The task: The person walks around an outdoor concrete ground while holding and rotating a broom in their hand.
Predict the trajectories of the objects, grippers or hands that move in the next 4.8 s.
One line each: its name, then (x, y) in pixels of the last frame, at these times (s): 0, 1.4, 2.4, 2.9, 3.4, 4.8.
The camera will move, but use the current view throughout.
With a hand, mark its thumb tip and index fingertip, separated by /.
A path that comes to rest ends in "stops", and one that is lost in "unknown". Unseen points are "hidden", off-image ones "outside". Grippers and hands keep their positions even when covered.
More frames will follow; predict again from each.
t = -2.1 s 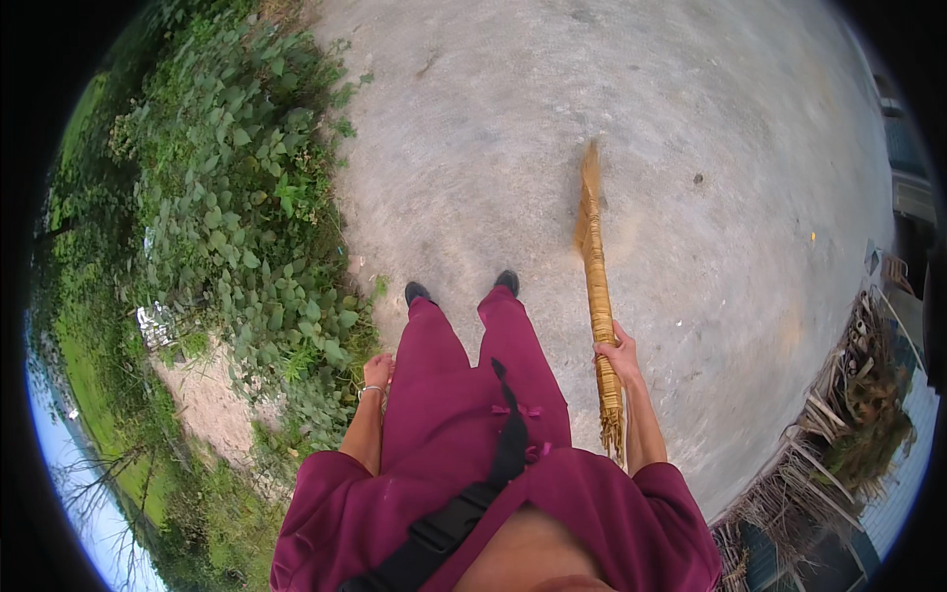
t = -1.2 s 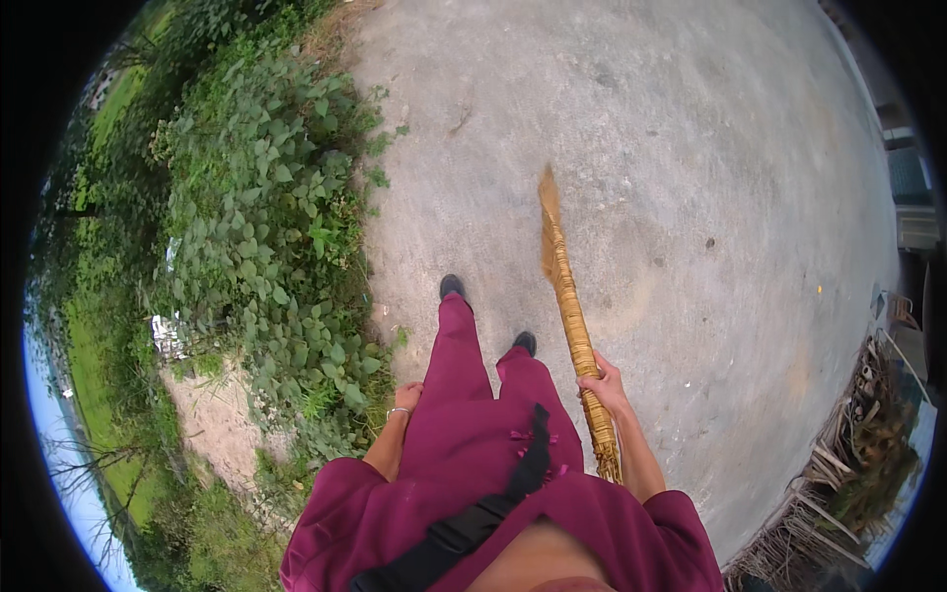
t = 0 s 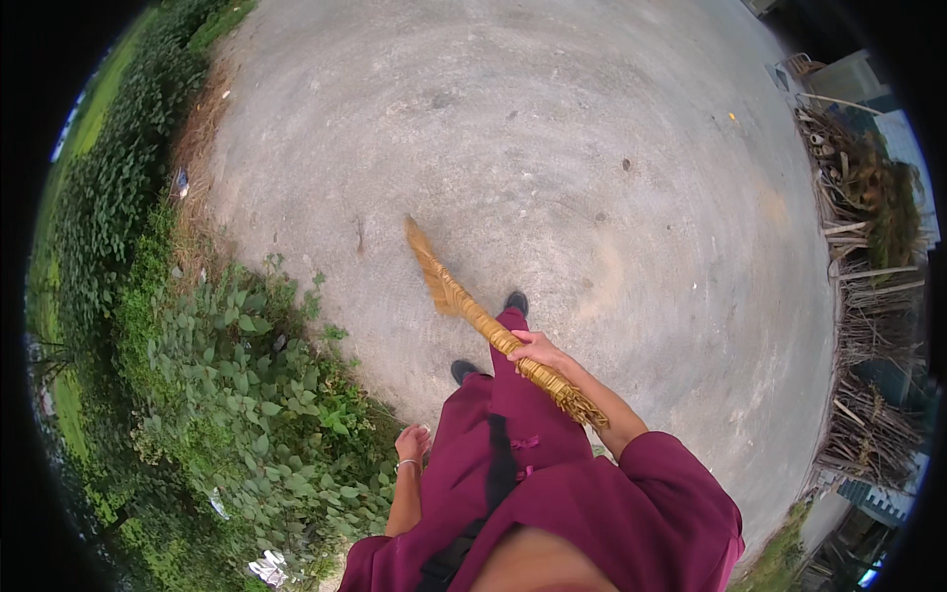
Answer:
straw broom: (485, 323) (638, 204) (658, 256) (618, 331) (652, 165) (638, 127)
left hand: (416, 430)/(418, 425) (416, 265)/(418, 267) (461, 170)/(460, 173) (526, 140)/(526, 144) (538, 103)/(538, 108) (535, 82)/(534, 88)
right hand: (513, 356)/(510, 334) (636, 230)/(644, 223) (633, 285)/(644, 292) (603, 300)/(602, 311) (644, 160)/(645, 180) (621, 112)/(628, 133)

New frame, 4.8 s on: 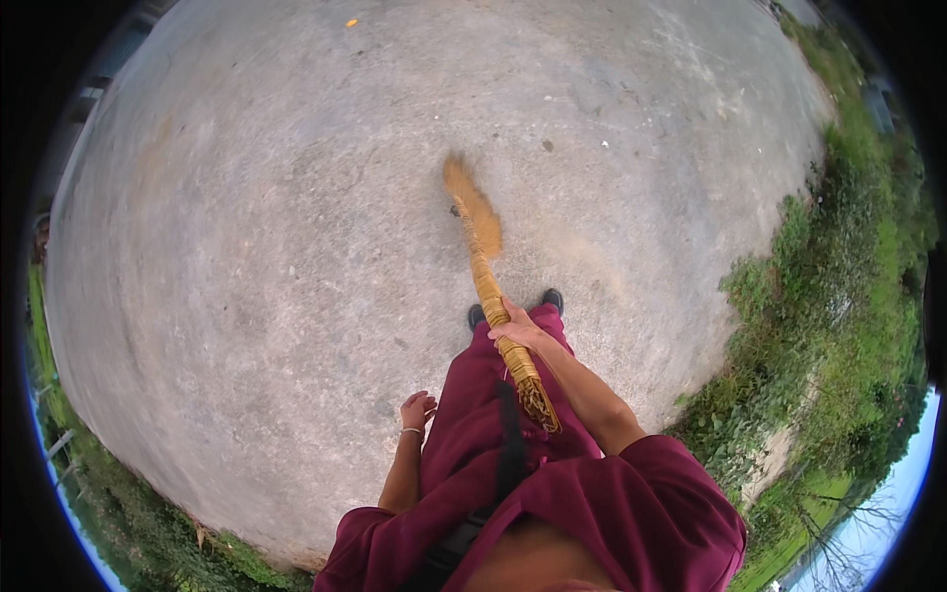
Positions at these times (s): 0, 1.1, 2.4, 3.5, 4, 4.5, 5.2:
straw broom: (488, 287) (585, 203) (568, 155) (628, 109) (658, 135) (670, 102) (607, 52)
left hand: (423, 398)/(426, 392) (475, 323)/(474, 320) (483, 229)/(483, 230) (548, 176)/(546, 178) (553, 171)/(551, 172) (529, 143)/(529, 145) (524, 117)/(524, 120)
right hand: (483, 331)/(492, 296) (567, 239)/(574, 220) (576, 185)/(570, 168) (646, 137)/(630, 131) (665, 165)/(657, 149) (701, 143)/(696, 141) (632, 81)/(619, 76)

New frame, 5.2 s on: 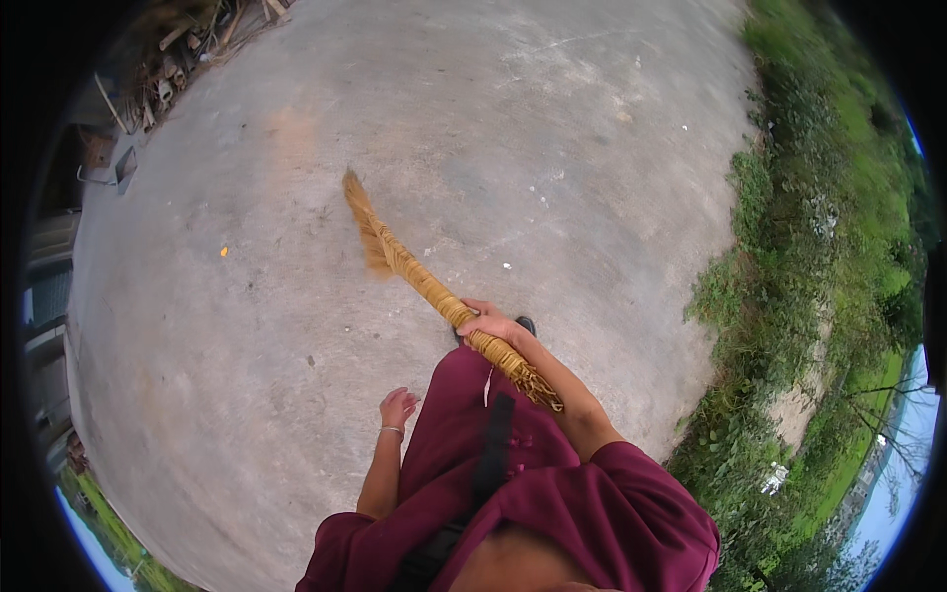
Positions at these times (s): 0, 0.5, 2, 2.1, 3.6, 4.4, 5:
straw broom: (434, 290) (492, 255) (558, 161) (547, 162) (568, 77) (517, 35) (384, 69)
left hand: (404, 393)/(406, 387) (421, 369)/(422, 365) (415, 282)/(419, 281) (414, 282)/(417, 281) (400, 224)/(403, 226) (403, 184)/(405, 185) (378, 194)/(382, 195)
right hand: (471, 337)/(463, 305) (509, 298)/(502, 271) (551, 200)/(554, 186) (541, 199)/(543, 187) (570, 100)/(574, 94) (541, 53)/(540, 48) (418, 70)/(412, 73)

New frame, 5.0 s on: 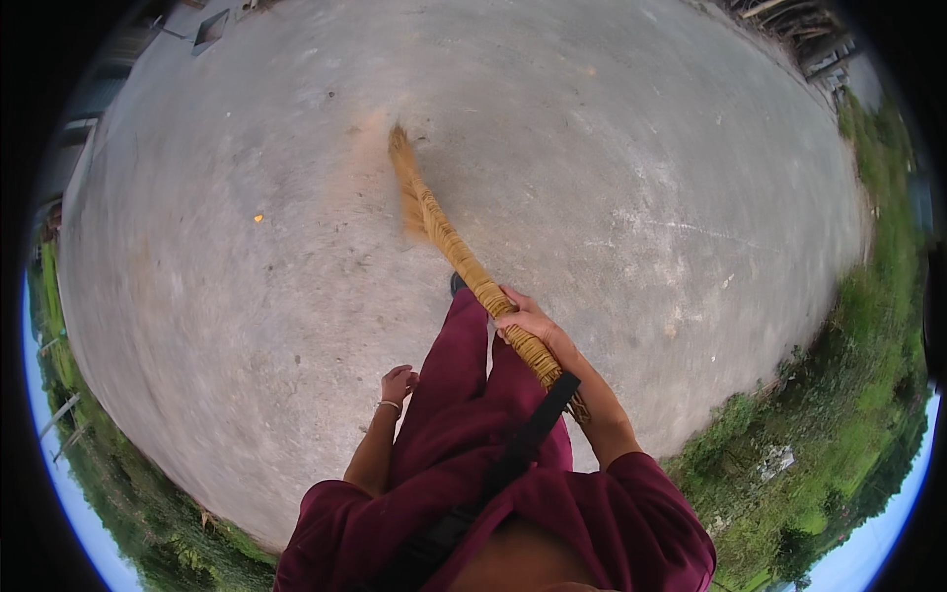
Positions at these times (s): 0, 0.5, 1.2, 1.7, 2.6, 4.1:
straw broom: (472, 272) (435, 289) (436, 272) (642, 205) (565, 131) (500, 50)
left hand: (408, 370)/(411, 366) (394, 369)/(399, 365) (389, 354)/(393, 350) (423, 298)/(426, 296) (439, 271)/(441, 268) (385, 244)/(388, 243)
right hand: (497, 327)/(497, 289) (449, 340)/(460, 299) (458, 327)/(461, 298) (643, 263)/(649, 239) (601, 194)/(599, 165) (534, 88)/(538, 71)

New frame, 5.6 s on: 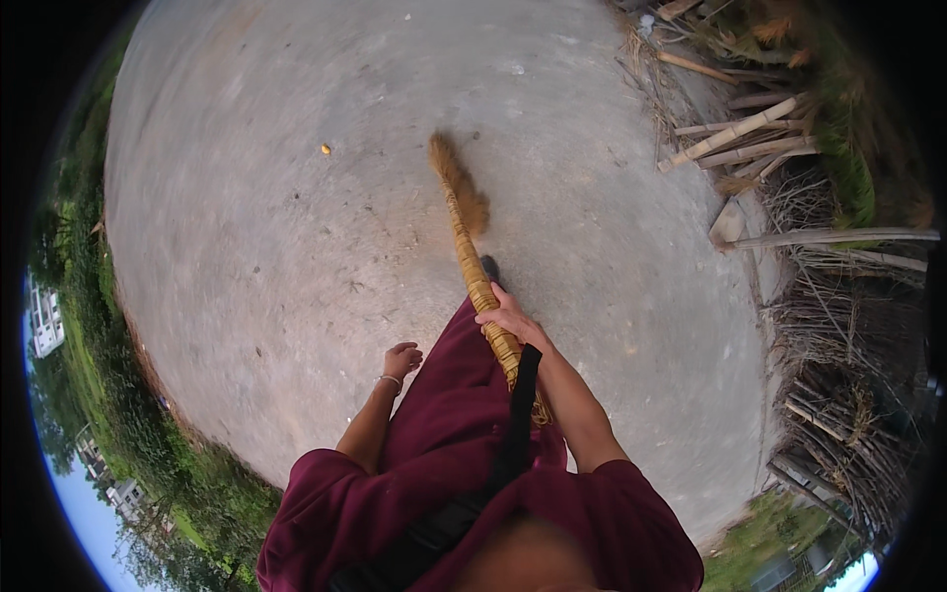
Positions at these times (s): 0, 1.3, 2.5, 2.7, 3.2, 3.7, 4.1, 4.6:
straw broom: (475, 275) (491, 115) (440, 194) (467, 232) (395, 114) (387, 85) (367, 118) (324, 183)
left hand: (414, 349)/(417, 345) (467, 305)/(469, 300) (538, 350)/(536, 345) (542, 339)/(541, 335) (498, 270)/(498, 267) (480, 256)/(481, 254) (472, 262)/(472, 260) (464, 309)/(464, 305)
right hand: (482, 319)/(496, 282) (509, 138)/(503, 121) (490, 177)/(461, 169) (518, 200)/(490, 200) (440, 85)/(418, 92) (405, 54)/(397, 67) (409, 76)/(394, 85) (362, 148)/(349, 155)

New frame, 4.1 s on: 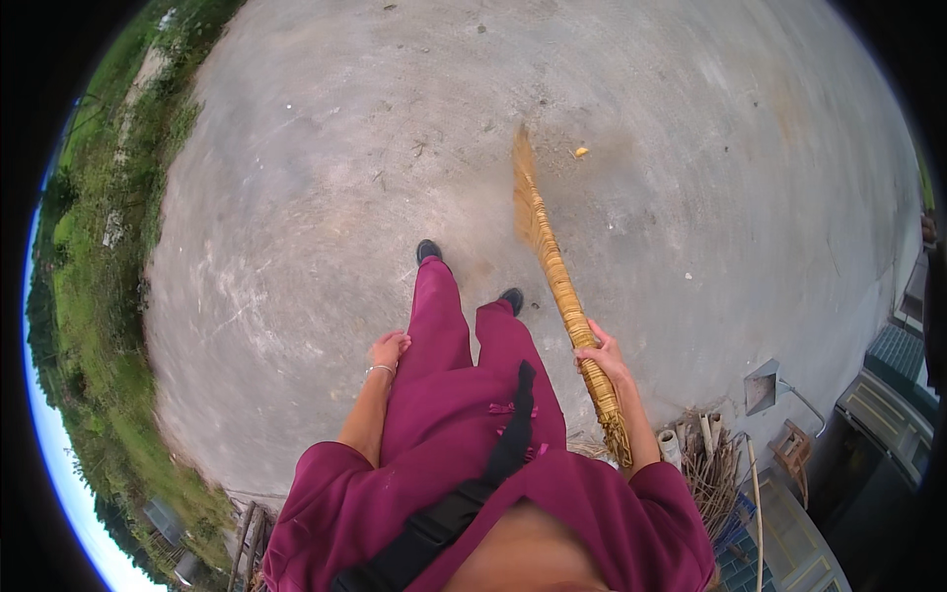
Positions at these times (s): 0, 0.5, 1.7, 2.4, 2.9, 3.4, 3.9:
straw broom: (562, 289) (507, 236) (452, 220) (538, 204) (488, 146) (378, 130) (393, 110)
left hand: (401, 335)/(404, 331) (362, 318)/(367, 314) (348, 276)/(353, 274) (382, 239)/(386, 236) (363, 219)/(367, 216) (291, 224)/(296, 224) (306, 193)/(312, 194)
right hand: (576, 357)/(583, 323) (514, 314)/(524, 275) (480, 264)/(487, 242) (562, 256)/(569, 237) (503, 203)/(510, 178) (402, 144)/(409, 141) (380, 148)/(405, 136)

